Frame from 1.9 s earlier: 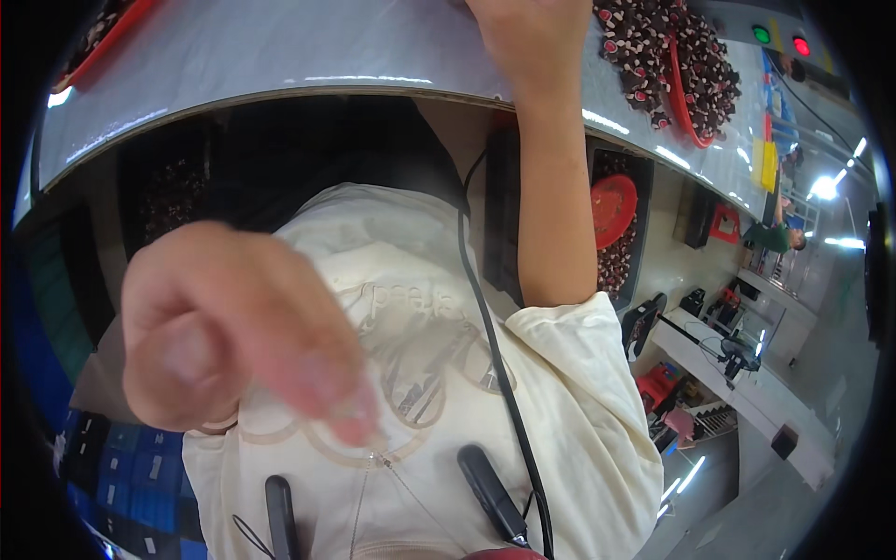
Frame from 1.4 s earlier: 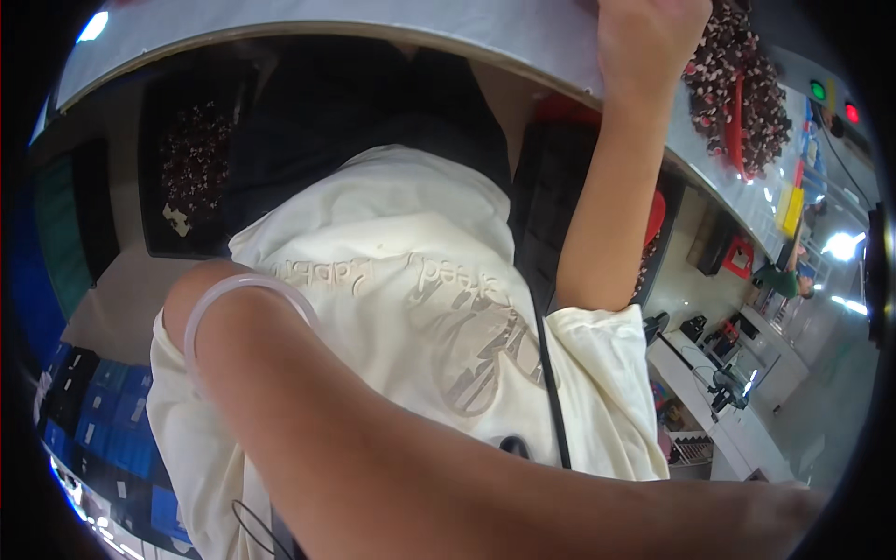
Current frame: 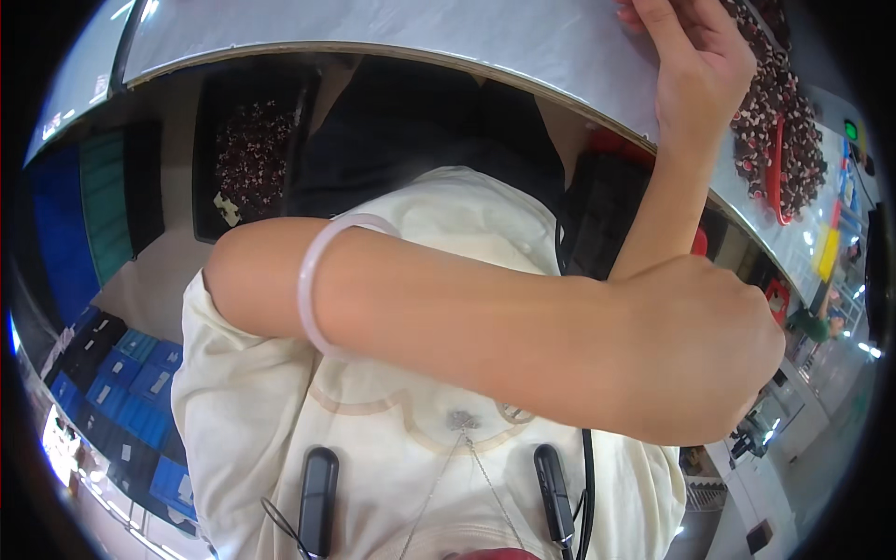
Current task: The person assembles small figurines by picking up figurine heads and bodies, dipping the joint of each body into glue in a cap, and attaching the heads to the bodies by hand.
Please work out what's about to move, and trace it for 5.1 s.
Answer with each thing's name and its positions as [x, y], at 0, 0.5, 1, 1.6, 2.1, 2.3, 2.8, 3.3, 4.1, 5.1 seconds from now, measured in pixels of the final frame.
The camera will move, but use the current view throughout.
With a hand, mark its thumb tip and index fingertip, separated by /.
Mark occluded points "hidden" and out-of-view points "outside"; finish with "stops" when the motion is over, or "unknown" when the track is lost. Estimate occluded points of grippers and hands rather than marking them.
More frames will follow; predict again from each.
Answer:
left hand: [693, 413]/[691, 380] [676, 377]/[680, 347] [670, 347]/[673, 313] [626, 328]/[628, 289] [638, 334]/[644, 298] [635, 328]/[641, 292] [655, 324]/[659, 293] [636, 318]/[643, 283] [561, 106]/[552, 101] [493, 37]/[485, 19]
right hand: outside outside outside [671, 4]/outside outside outside outside outside outside [390, 232]/[366, 78]

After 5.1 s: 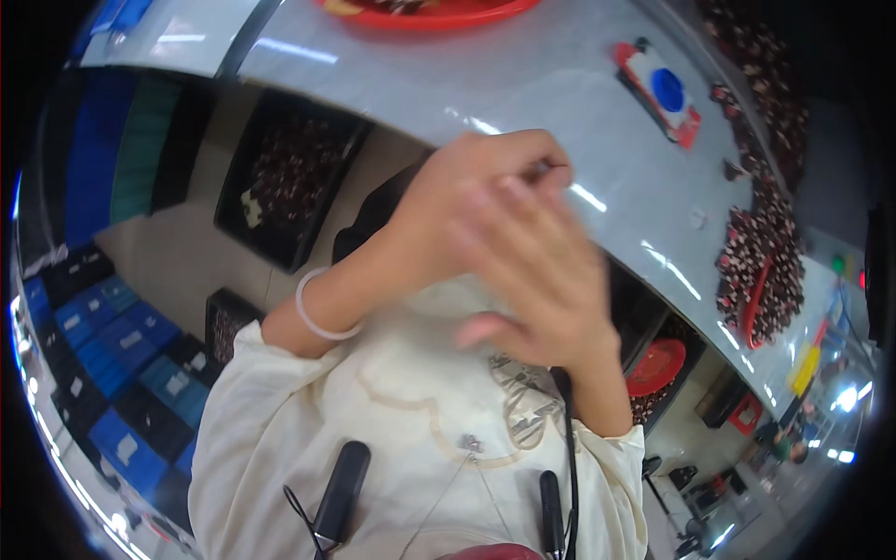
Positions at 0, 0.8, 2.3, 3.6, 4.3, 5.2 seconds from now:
brown figurine head with red bow: hidden hidden hidden [693, 169] [621, 170] [620, 188]
brown figurine body with red bib: hidden [743, 187] [745, 171] [758, 172] [739, 160] [737, 157]
left hand: [555, 194]/[553, 175] [548, 178]/[544, 180] outside [687, 184]/[670, 140] [620, 195]/[637, 164] [613, 213]/[634, 184]
right hand: [462, 321]/[476, 216] [534, 418]/[540, 383] [733, 173]/[736, 158] [741, 181]/[748, 156] [725, 174]/[730, 148] [726, 176]/[733, 148]

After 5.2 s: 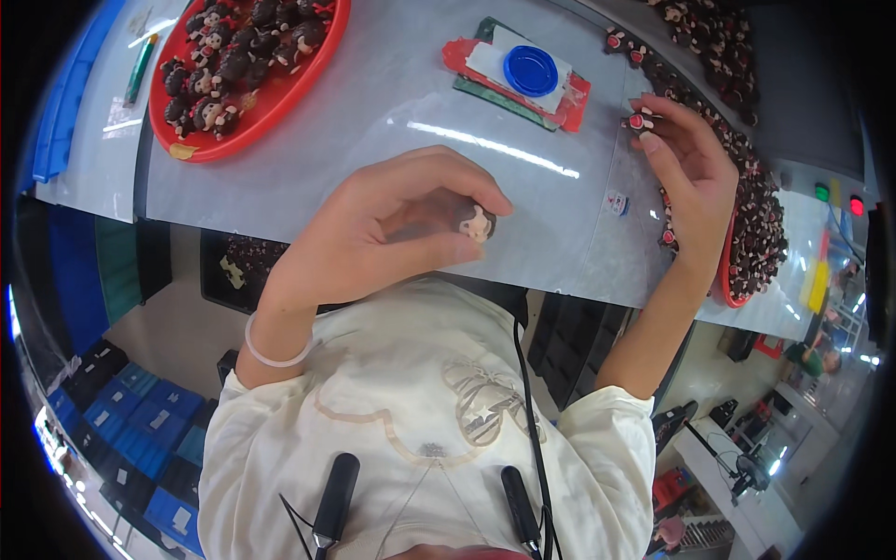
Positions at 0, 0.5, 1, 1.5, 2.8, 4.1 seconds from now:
brown figurine head with red bow: [476, 223] [477, 224] [475, 219] [455, 168] [471, 218] [482, 216]
brown figurine body with red bib: [638, 122] [631, 120] [627, 124] [627, 126] [633, 123] [559, 71]
left hand: [472, 254]/[495, 210] [472, 255]/[490, 199] [472, 252]/[487, 203] [461, 192]/[461, 140] [465, 246]/[488, 194] [481, 250]/[509, 199]
right hand: [647, 139]/[650, 100] [638, 135]/[641, 103] [632, 142]/[637, 108] [633, 141]/[640, 108] [640, 142]/[649, 102] [579, 76]/[569, 46]

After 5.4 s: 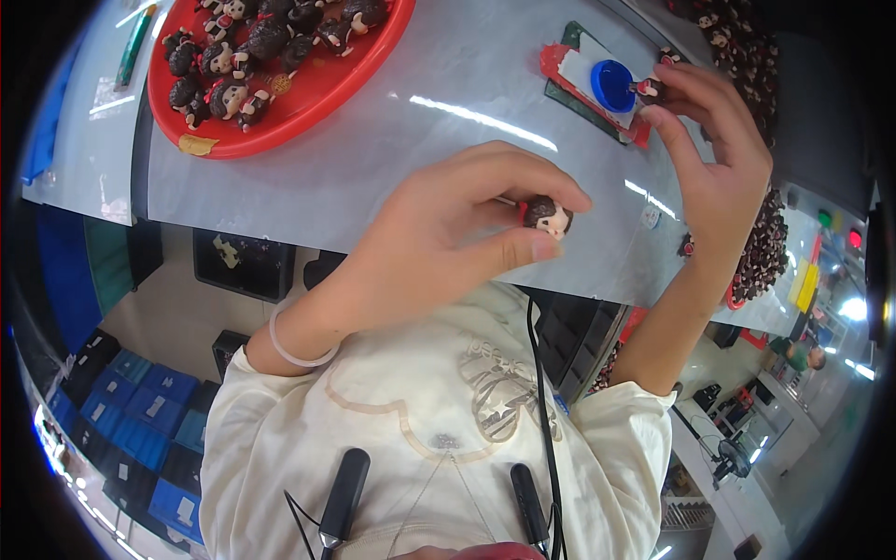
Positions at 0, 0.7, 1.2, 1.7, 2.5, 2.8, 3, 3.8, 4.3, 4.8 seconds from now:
brown figurine head with red bow: [546, 217] [570, 182] [576, 196] [571, 197] [561, 191] [570, 185] [549, 184] [307, 40] [297, 25] [297, 25]
brown figurine body with red bib: [648, 90] [682, 133] [640, 209] [603, 217] [594, 204] [596, 205] [563, 214] [329, 56] [318, 50] [318, 50]
left hand: [551, 253]/[570, 199] [576, 208]/[577, 145] [575, 209]/[581, 158] [577, 223]/[571, 159] [572, 220]/[565, 151] [586, 251]/[585, 161] [562, 249]/[573, 154] [335, 83]/[331, 9] unknown
right hand: [657, 107]/[667, 75] [689, 157]/[696, 106] [635, 255]/[667, 178] [581, 234]/[629, 202] [572, 230]/[615, 190] [584, 218]/[616, 194] [605, 231]/[612, 215] [704, 209]/[720, 193] [724, 233]/[745, 220] [706, 261]/[727, 236]

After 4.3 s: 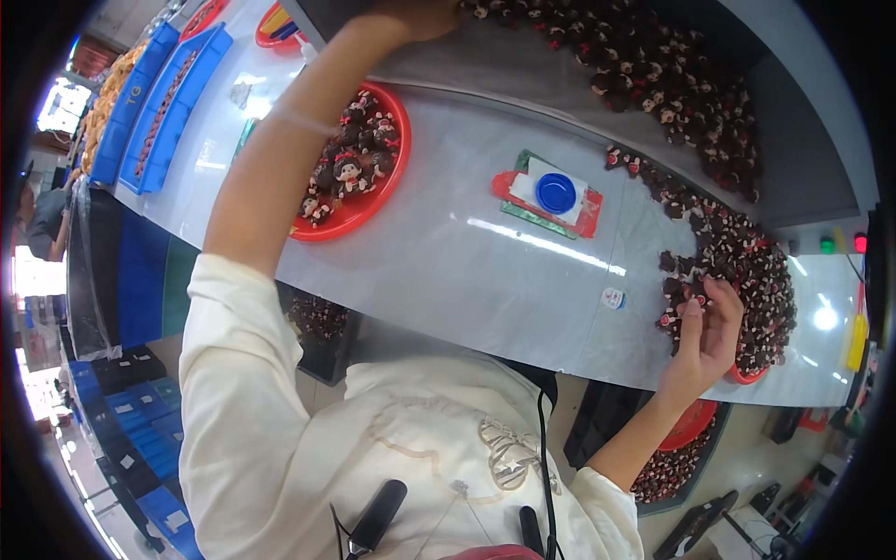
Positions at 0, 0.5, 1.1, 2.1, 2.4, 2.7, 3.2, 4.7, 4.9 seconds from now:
brown figurine head with red bow: hidden [486, 79] [507, 298] [512, 307] [516, 308] [519, 310] [521, 311] [510, 276] [511, 274]
brown figurine body with red bib: hidden [688, 321] [629, 274] [563, 193] [569, 195] [575, 197] [571, 190] [609, 214] [580, 258]
left hand: [466, 15]/[470, 0] [502, 98]/[510, 75] [501, 314]/[515, 279] [511, 333]/[537, 297] [513, 337]/[540, 300] [517, 339]/[542, 303] [520, 338]/[545, 303] [507, 294]/[522, 253] [505, 284]/[524, 252]
right hand: [696, 302]/[713, 283] [677, 330]/[698, 303] [621, 292]/[642, 251] [577, 199]/[567, 175] [583, 199]/[573, 177] [585, 204]/[577, 180] [583, 197]/[572, 174] [606, 229]/[623, 190] [578, 282]/[601, 233]

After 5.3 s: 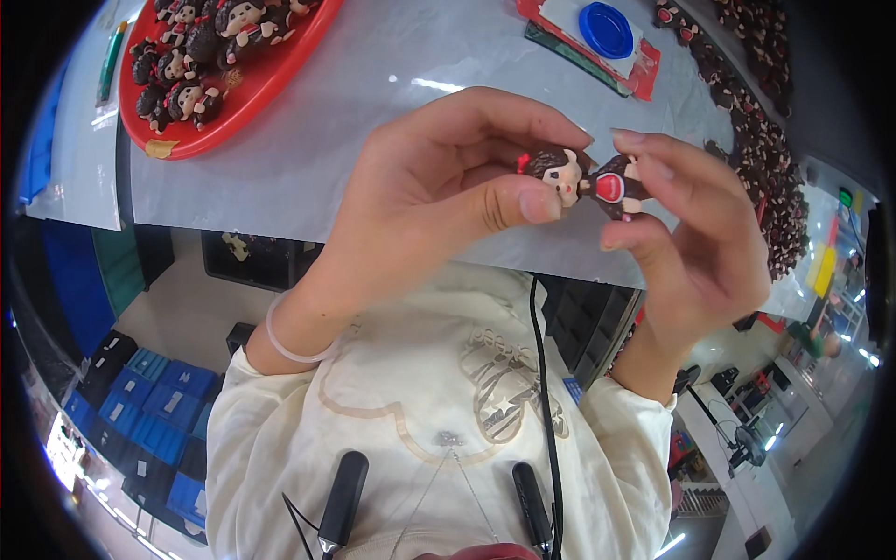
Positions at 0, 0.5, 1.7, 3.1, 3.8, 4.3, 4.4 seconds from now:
brown figurine head with red bow: [554, 175] [547, 179] [535, 133] [333, 62] hidden hidden hidden
brown figurine body with red bib: [615, 188] [589, 193] [504, 168] [283, 122] hidden hidden hidden
left hand: [561, 197]/[563, 126] [559, 231]/[553, 136] [523, 204]/[544, 73] [360, 63]/outside unknown
right hand: [595, 229]/[649, 167] [581, 193]/[624, 178] [716, 169]/[734, 138] [754, 189]/[755, 177] [766, 224]/[769, 203] [757, 215]/[768, 192] [753, 205]/[766, 180]

